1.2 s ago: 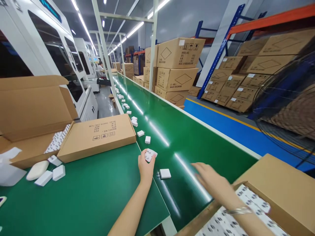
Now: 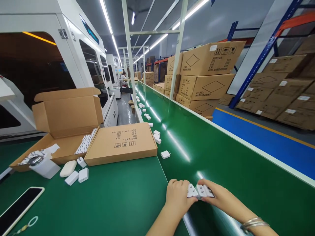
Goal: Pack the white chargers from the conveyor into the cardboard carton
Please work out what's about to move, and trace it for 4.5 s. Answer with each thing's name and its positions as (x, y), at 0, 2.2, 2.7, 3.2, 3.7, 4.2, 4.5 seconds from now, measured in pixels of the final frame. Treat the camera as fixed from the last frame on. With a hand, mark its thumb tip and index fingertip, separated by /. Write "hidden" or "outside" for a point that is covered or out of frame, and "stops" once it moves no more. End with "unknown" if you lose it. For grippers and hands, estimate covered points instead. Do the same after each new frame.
white charger: (165, 155) (183, 184) (190, 192) (196, 203) (202, 214) (164, 182) (164, 179)
stack of white chargers: hidden (217, 197) (217, 197) (217, 197) (217, 197) (189, 190) (185, 179)
left hand: (196, 199)/(191, 187) (184, 191)/(187, 190) (189, 196)/(189, 197) (187, 195)/(188, 198) (195, 210)/(193, 199) (166, 183)/(162, 173) (166, 181)/(162, 172)
right hand: (204, 192)/(197, 185) outside unknown

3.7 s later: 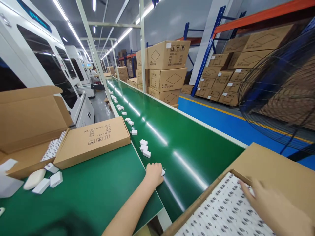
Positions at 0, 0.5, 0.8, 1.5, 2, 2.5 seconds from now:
white charger: (162, 172) (135, 159) (135, 158) hidden hidden hidden
stack of white chargers: (145, 151) (143, 154) (140, 148) (172, 172) (176, 179) (185, 204)
left hand: (161, 173)/(159, 167) (137, 160)/(133, 154) (137, 159)/(134, 153) (156, 173)/(160, 167) (146, 172)/(148, 163) (146, 172)/(149, 164)

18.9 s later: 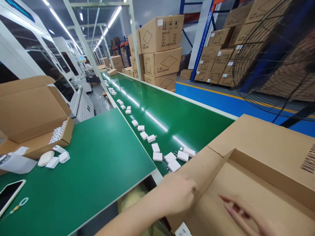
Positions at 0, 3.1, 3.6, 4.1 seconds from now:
flat printed cardboard carton: (246, 200) (258, 230) stops
bunch of white chargers: hidden hidden outside (193, 235)
left hand: (191, 192)/(194, 195) outside outside (163, 172)/(166, 171)

